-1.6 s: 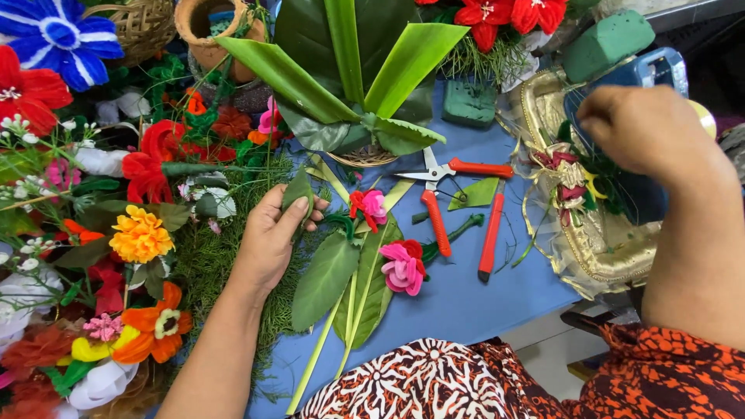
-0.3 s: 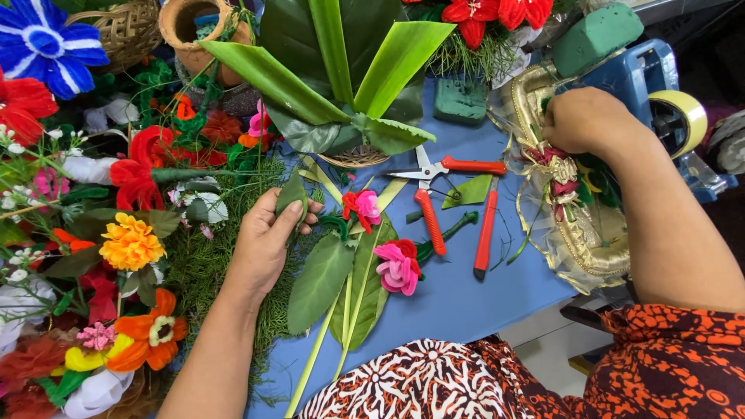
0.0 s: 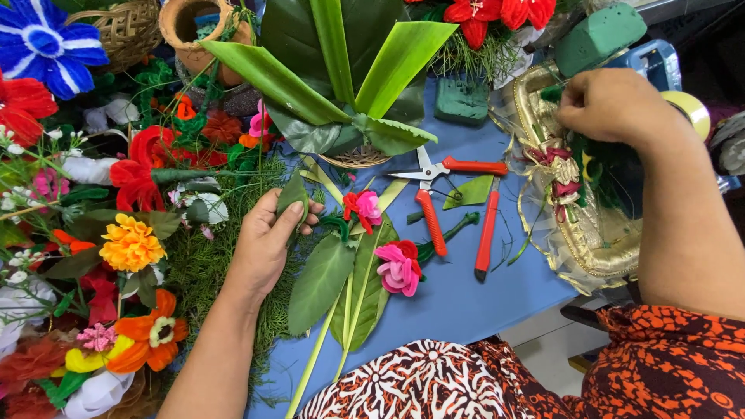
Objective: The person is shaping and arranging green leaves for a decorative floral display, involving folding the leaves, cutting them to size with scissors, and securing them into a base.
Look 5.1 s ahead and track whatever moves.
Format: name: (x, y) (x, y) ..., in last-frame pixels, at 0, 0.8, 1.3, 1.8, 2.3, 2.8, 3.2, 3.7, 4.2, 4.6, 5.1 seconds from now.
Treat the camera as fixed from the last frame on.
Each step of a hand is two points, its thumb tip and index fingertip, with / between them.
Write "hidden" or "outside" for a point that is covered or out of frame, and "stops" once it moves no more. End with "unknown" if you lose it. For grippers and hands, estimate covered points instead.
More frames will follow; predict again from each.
yellow-handled scissors: (590, 164) (599, 120) (533, 170) hidden hidden hidden (513, 165) (513, 165) (487, 155) (467, 196) (467, 196)
red utility knife: (488, 230) (488, 230) (488, 230) (488, 230) (488, 230) (488, 230) (496, 253) (503, 188) (475, 182) (467, 197) (467, 197)
right hand: (563, 113)/(572, 116) (589, 53)/(599, 48) (512, 113)/(517, 120) (489, 177)/(496, 164) (482, 174)/(485, 166) (470, 175)/(482, 168) (486, 222)/(499, 208) (509, 206)/(519, 197) (485, 175)/(501, 162) (577, 115)/(566, 108) (591, 149)/(571, 132)

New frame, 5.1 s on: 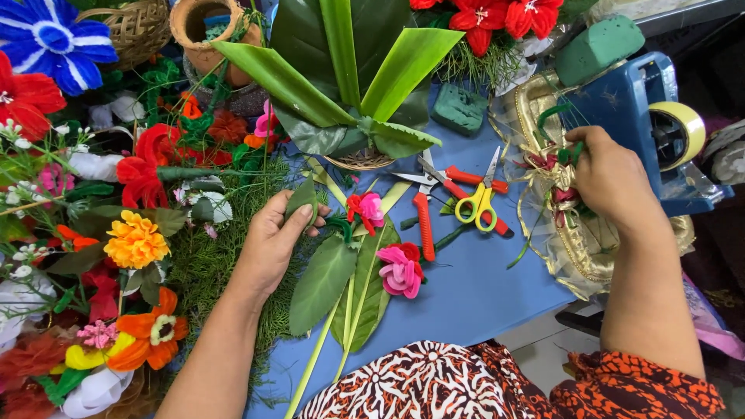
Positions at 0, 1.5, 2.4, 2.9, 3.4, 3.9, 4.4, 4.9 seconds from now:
small folded green leaf: (303, 199) (303, 202) (303, 202) (301, 201) (304, 203) (323, 222) (326, 233) (317, 226)
thin floral wire: hidden hidden (584, 93) (392, 178) (341, 225) (345, 228) (348, 230) (352, 233)
left hand: (309, 209)/(318, 203) (309, 212)/(318, 208) (309, 210)/(319, 208) (307, 208)/(316, 202) (311, 209)/(319, 201) (338, 231)/(338, 221) (347, 246)/(344, 228) (340, 232)/(336, 228)
right hand: (590, 156)/(570, 139) (572, 126)/(565, 125) (610, 72)/(618, 63) (418, 180)/(407, 176) (357, 219)/(347, 219) (353, 231)/(344, 227) (354, 234)/(349, 233) (366, 230)/(363, 222)

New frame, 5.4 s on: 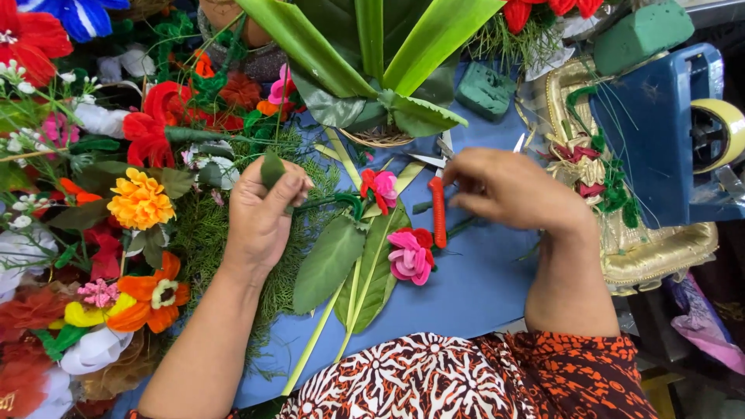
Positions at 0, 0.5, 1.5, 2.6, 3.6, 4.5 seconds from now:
small folded green leaf: (272, 171) (284, 177) (298, 197) (286, 194) (298, 199) (301, 197)
large pink and red flower sprig: (411, 256) (411, 256) (379, 216) (299, 167) stops
left hand: (298, 173)/(296, 176) (307, 185)/(305, 186) (322, 212)/(320, 212) (310, 206)/(310, 211) (322, 209)/(321, 213) (326, 206)/(325, 208)
right hand: (452, 203)/(451, 186) (434, 243)/(409, 231) (394, 232)/(391, 212) (374, 203)/(372, 183) (425, 191)/(430, 185) (451, 154)/(457, 148)

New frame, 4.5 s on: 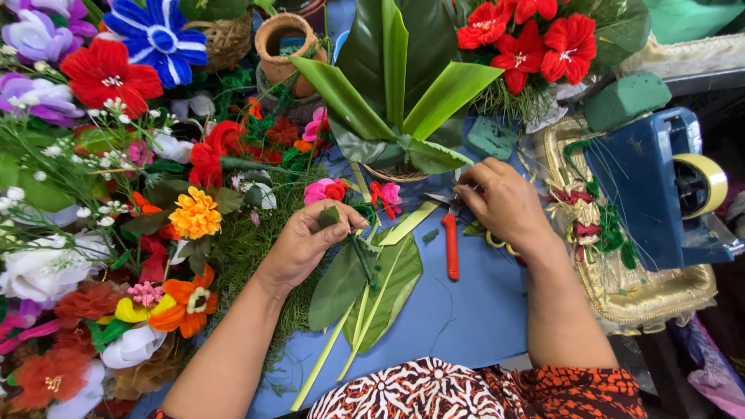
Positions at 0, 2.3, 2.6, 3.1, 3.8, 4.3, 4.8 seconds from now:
small folded green leaf: (328, 216) (342, 225) stops
yellow-handled scissors: (503, 233) (503, 233) (503, 233) (503, 233) (503, 233) (513, 222) (503, 191)
left hand: (349, 225)/(348, 228) (363, 232)/(360, 236) stops

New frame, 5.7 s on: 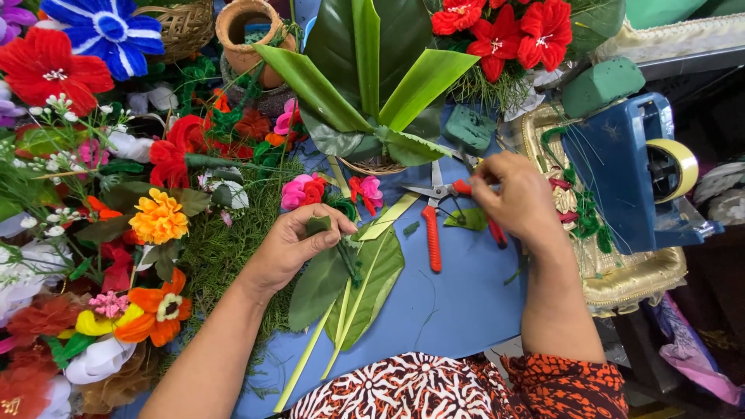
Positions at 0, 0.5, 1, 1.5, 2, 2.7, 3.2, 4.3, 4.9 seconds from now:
small folded green leaf: (318, 225) (314, 214) (306, 207) (307, 210) (302, 208) (310, 214) (318, 201) (325, 243) (320, 244)
red-handled pruning snips: (439, 196) (439, 196) (439, 196) (445, 194) (428, 225) (378, 215) (393, 213) (379, 226) (378, 229)
red utility knife: (495, 227) (477, 151) (492, 188) stops
thin floral wire: hidden hidden hidden hidden hidden (382, 185) (386, 190) (383, 206) (372, 218)
left hand: (341, 231)/(338, 236) (337, 222)/(336, 226) (330, 213)/(330, 218) (333, 215)/(334, 219) (326, 212)/(329, 217) (336, 216)/(332, 223) (320, 208)/(334, 189) (348, 226)/(359, 219) (344, 229)/(356, 227)
right hand: (471, 184)/(476, 180) (481, 143)/(487, 132) (439, 210)/(457, 177) (440, 231)/(457, 178) (429, 246)/(416, 208) (380, 231)/(376, 211) (387, 229)/(384, 222) (390, 239)/(378, 212) (387, 242)/(376, 219)

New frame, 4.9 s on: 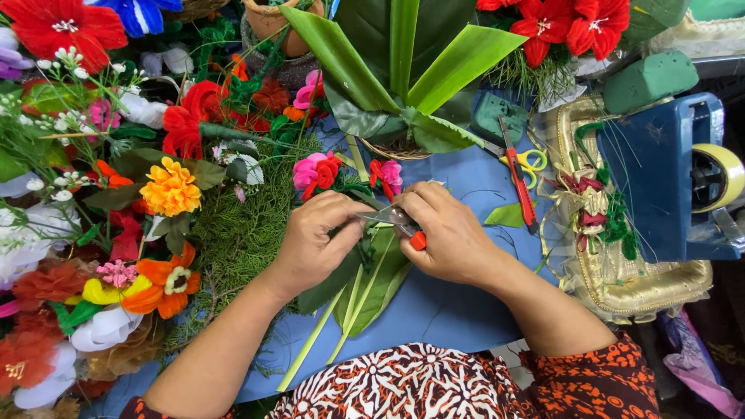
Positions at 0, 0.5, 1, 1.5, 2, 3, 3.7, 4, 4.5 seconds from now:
red-handled pruning snips: (397, 218) (399, 211) (404, 215) (399, 216) (395, 220) (387, 247) stops
thin floral wire: (392, 206) (393, 202) (392, 208) (389, 207) (388, 208) (385, 224) stops
left hand: (363, 217)/(377, 215) (362, 209)/(378, 206) (375, 214)/(386, 213) (369, 214)/(378, 215) (368, 230)/(378, 195) (357, 250)/(386, 231) (358, 253)/(389, 233) (358, 257)/(390, 231) (365, 261)/(392, 235)
right hand: (406, 232)/(395, 208) (405, 228)/(400, 210) (406, 235)/(403, 211) (406, 232)/(400, 212) (408, 237)/(401, 219) (398, 252)/(392, 242) (400, 256)/(386, 236) (388, 258)/(383, 238) (396, 258)/(386, 234)

